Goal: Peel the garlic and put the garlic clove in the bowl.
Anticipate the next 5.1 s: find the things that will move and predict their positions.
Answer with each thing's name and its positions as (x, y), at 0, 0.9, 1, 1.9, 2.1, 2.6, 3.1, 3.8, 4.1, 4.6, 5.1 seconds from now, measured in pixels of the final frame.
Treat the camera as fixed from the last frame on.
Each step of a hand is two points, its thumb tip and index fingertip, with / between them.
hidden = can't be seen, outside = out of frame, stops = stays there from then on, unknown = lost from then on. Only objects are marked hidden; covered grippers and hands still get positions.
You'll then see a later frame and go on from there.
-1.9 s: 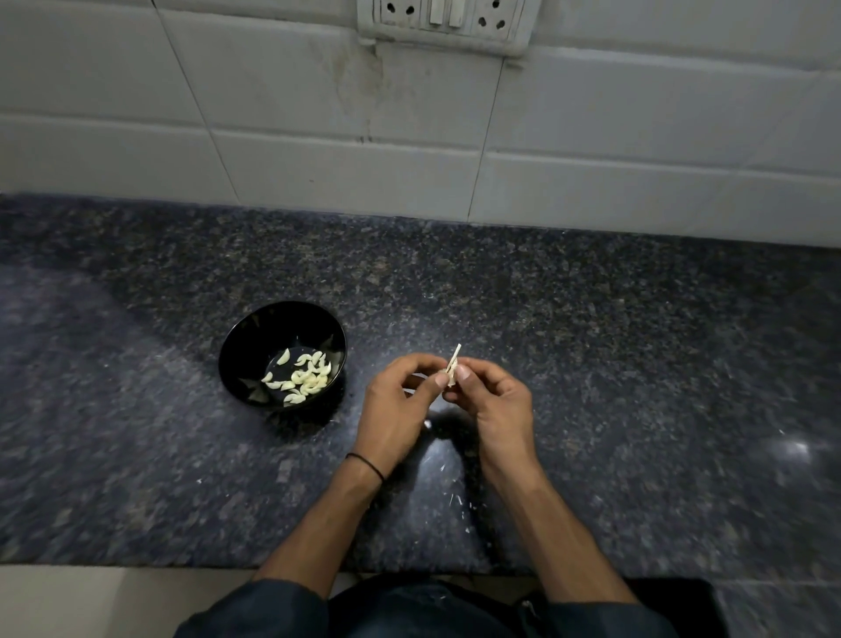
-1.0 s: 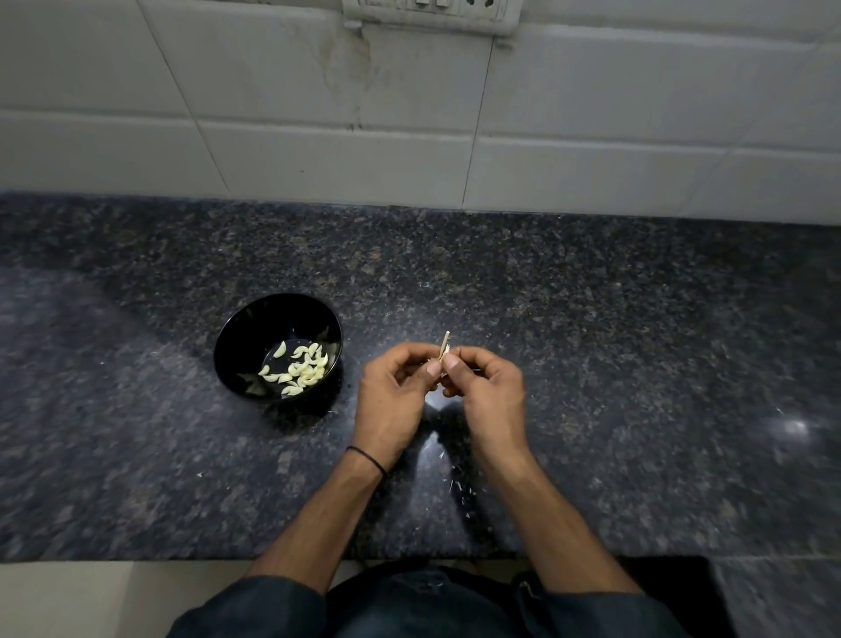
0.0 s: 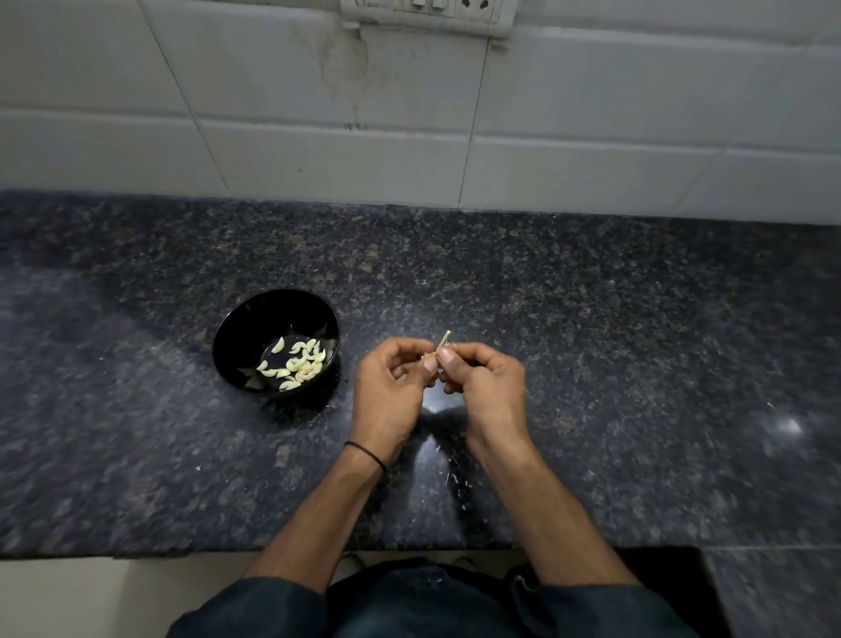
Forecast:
small garlic clove: hidden hidden hidden (455, 357) (465, 363) (475, 370) (456, 380) (449, 398) (446, 406) (449, 408) (454, 406)
thin unpeeled garlic clove: hidden hidden hidden (452, 347) (464, 355) (476, 362) (460, 370) hidden hidden hidden hidden
left hand: (435, 358)/(431, 350) (427, 359)/(428, 348) (433, 362)/(432, 348) (429, 365)/(430, 355) (436, 357)/(435, 350) (422, 358)/(432, 335) (448, 384)/(455, 375) (441, 411)/(442, 392) (445, 414)/(448, 404) (447, 417)/(448, 407) (444, 411)/(455, 406)
right hand: (443, 355)/(439, 355) (444, 354)/(446, 353) (446, 353)/(447, 354) (469, 350)/(459, 361) (476, 360)/(467, 377) (485, 369)/(475, 384) (455, 384)/(447, 391) (465, 410)/(470, 423) (453, 400)/(450, 411) (456, 410)/(451, 416) (454, 407)/(461, 415)

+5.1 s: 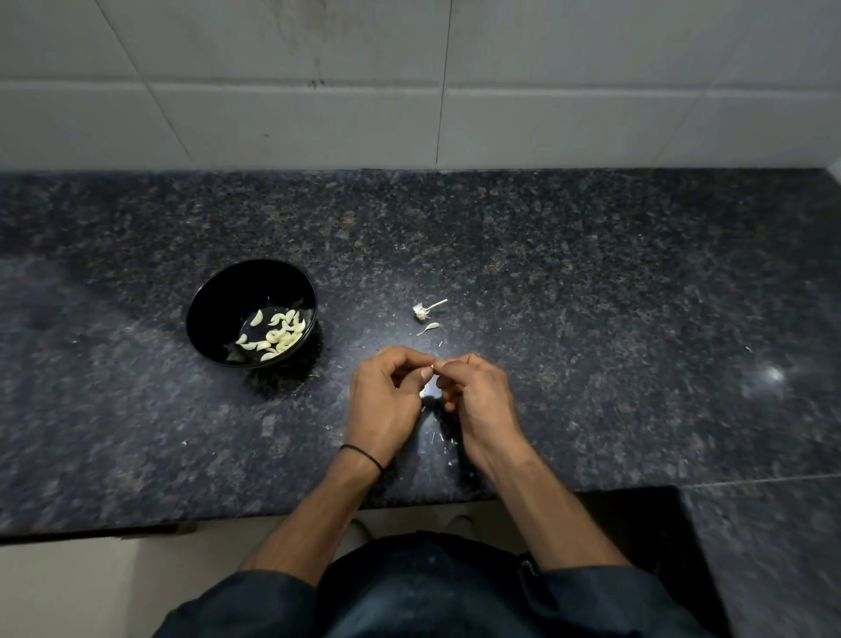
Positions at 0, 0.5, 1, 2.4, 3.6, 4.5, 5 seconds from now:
small garlic clove: (435, 366) (428, 361) (430, 359) (419, 351) (426, 352) (425, 355) (418, 362)
thin unpeeled garlic clove: hidden hidden hidden hidden hidden (436, 349) (434, 330)
left hand: (426, 372)/(436, 366) (418, 364)/(431, 360) (418, 361)/(430, 359) (413, 358)/(423, 353) (417, 353)/(426, 346) (418, 358)/(421, 342) (407, 365)/(417, 358)
right hand: (435, 368)/(442, 374) (437, 360)/(430, 366) (437, 360)/(432, 372) (430, 362)/(426, 368) (430, 355)/(424, 361) (444, 343)/(439, 361) (444, 316)/(446, 329)

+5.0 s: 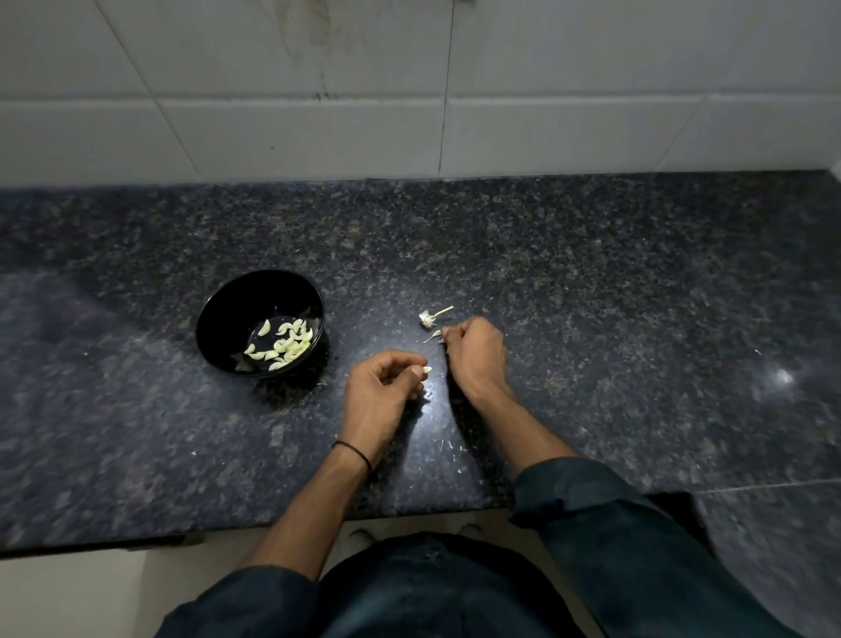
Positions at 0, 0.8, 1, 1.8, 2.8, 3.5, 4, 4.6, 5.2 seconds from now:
small garlic clove: (426, 370) (436, 367) (438, 369) (440, 371) (441, 371) (441, 367) (441, 354) (440, 357) (445, 361)
left hand: (415, 372)/(424, 365) (428, 371)/(432, 365) (430, 370)/(432, 371) (425, 366)/(423, 377) (434, 373)/(434, 382) (429, 365)/(432, 376) (434, 350)/(430, 364) (433, 363)/(434, 367) (436, 361)/(436, 375)
right hand: (451, 323)/(453, 336) (442, 363)/(435, 375) (445, 368)/(440, 373) (446, 371)/(446, 381) (454, 369)/(450, 377) (453, 361)/(451, 369) (455, 346)/(455, 354) (456, 351)/(456, 358) (453, 348)/(449, 368)

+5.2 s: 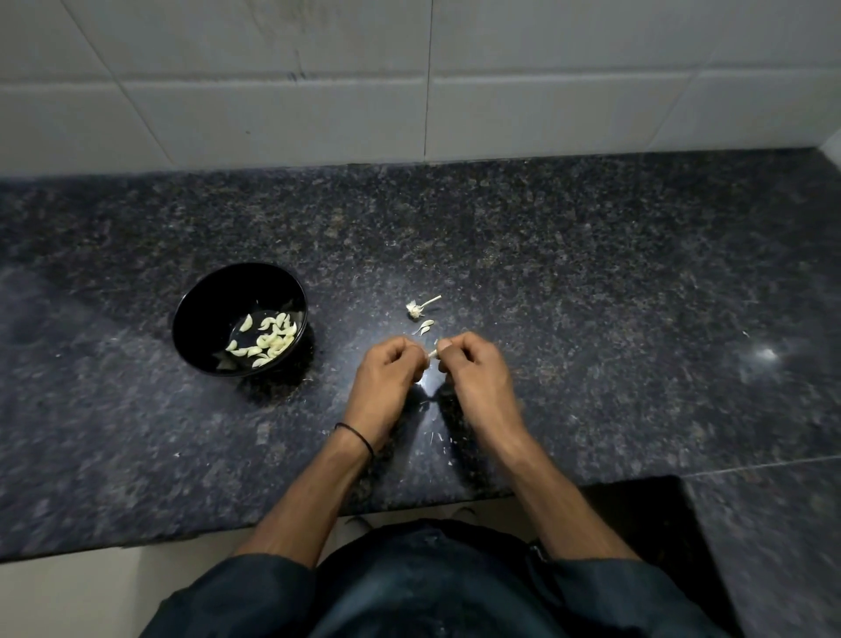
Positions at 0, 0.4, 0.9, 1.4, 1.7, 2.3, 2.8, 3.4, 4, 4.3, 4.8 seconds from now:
small garlic clove: (432, 354) (437, 356) (438, 357) (439, 363) (439, 367) (442, 367) (454, 364) (441, 363) (434, 367) (446, 360) (443, 360)
left hand: (424, 354)/(424, 368) (423, 356)/(425, 370) (430, 363)/(434, 372) (429, 369)/(436, 373) (424, 360)/(421, 372) (437, 365)/(433, 382) (432, 380)/(430, 384) (437, 365)/(442, 369) (422, 364)/(428, 378) (436, 364)/(428, 395) (433, 364)/(441, 363)
right hand: (440, 340)/(437, 360) (447, 342)/(440, 356) (453, 346)/(446, 358) (454, 355)/(446, 364) (456, 354)/(453, 370) (447, 353)/(438, 367) (462, 365)/(446, 361) (447, 361)/(442, 362) (442, 360)/(437, 368) (457, 355)/(450, 363) (452, 350)/(443, 365)

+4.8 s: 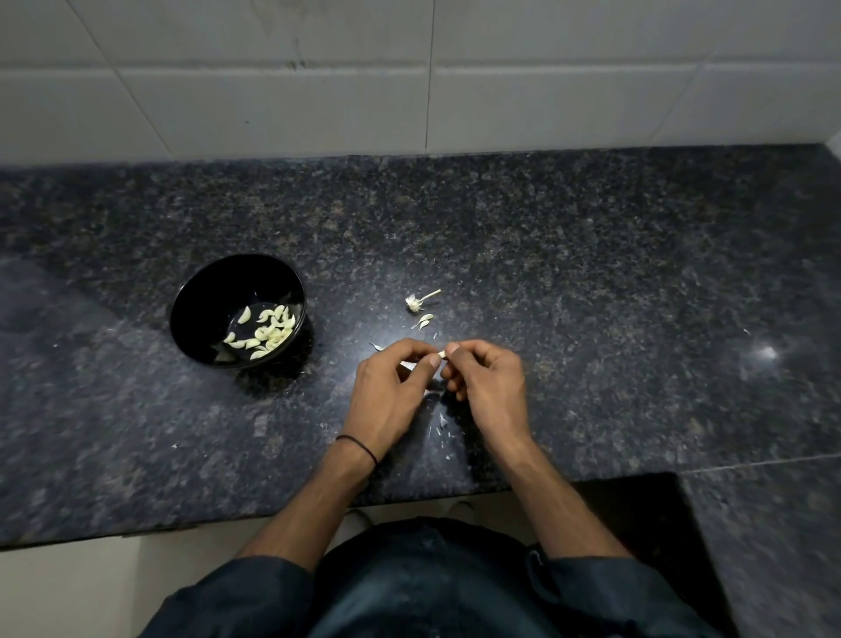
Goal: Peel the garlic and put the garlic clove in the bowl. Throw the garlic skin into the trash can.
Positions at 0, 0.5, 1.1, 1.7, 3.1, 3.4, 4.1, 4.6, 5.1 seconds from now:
small garlic clove: (442, 354) (417, 384) (406, 383) (411, 379) (412, 367) (423, 365) (412, 366) (343, 373) (341, 375)
left hand: (432, 358)/(440, 357) (413, 388)/(414, 388) (401, 388)/(404, 380) (404, 382)/(407, 375) (394, 374)/(402, 349) (394, 362)/(411, 342) (410, 373)/(412, 363) (337, 379)/(337, 377) (329, 413)/(332, 397)
right hand: (451, 345)/(442, 359) (423, 375)/(423, 395) (409, 375)/(406, 387) (417, 371)/(413, 388) (419, 364)/(412, 378) (434, 360)/(429, 370) (422, 361)/(415, 370) (388, 348)/(376, 336) (457, 450)/(435, 433)

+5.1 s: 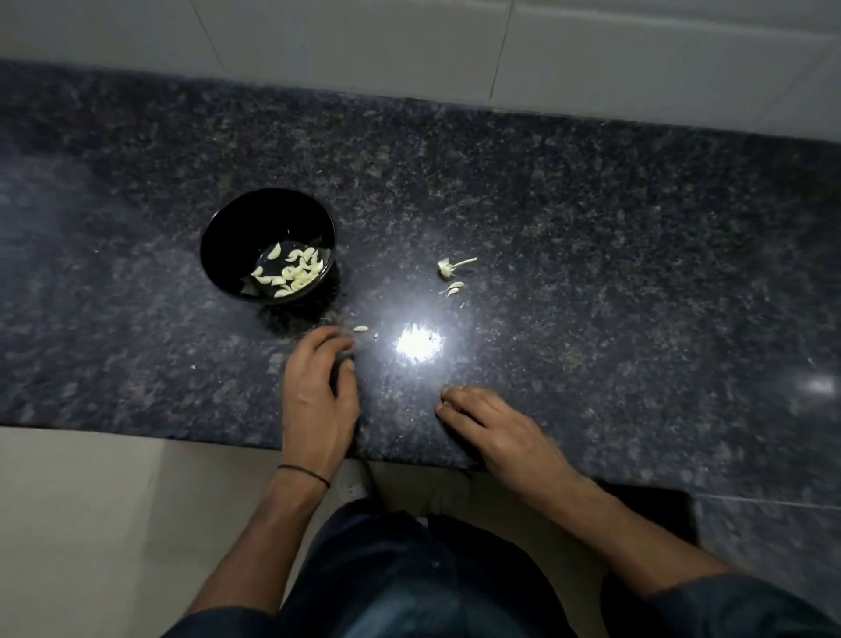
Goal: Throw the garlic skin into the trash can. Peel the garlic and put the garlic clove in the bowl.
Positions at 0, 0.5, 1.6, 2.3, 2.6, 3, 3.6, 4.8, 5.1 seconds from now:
small garlic clove: (360, 329) (360, 329) (360, 329) (360, 329) (360, 329) (360, 329) (360, 329) (300, 280) (283, 266)
left hand: (342, 363)/(348, 349) (400, 400)/(411, 390) outside outside outside outside (404, 463)/(430, 466) (351, 315)/(357, 319) (274, 268)/(279, 261)
right hand: (463, 425)/(444, 404) (455, 410)/(447, 401) outside outside outside outside (494, 528)/(494, 519) (428, 337)/(417, 333) (427, 337)/(416, 335)

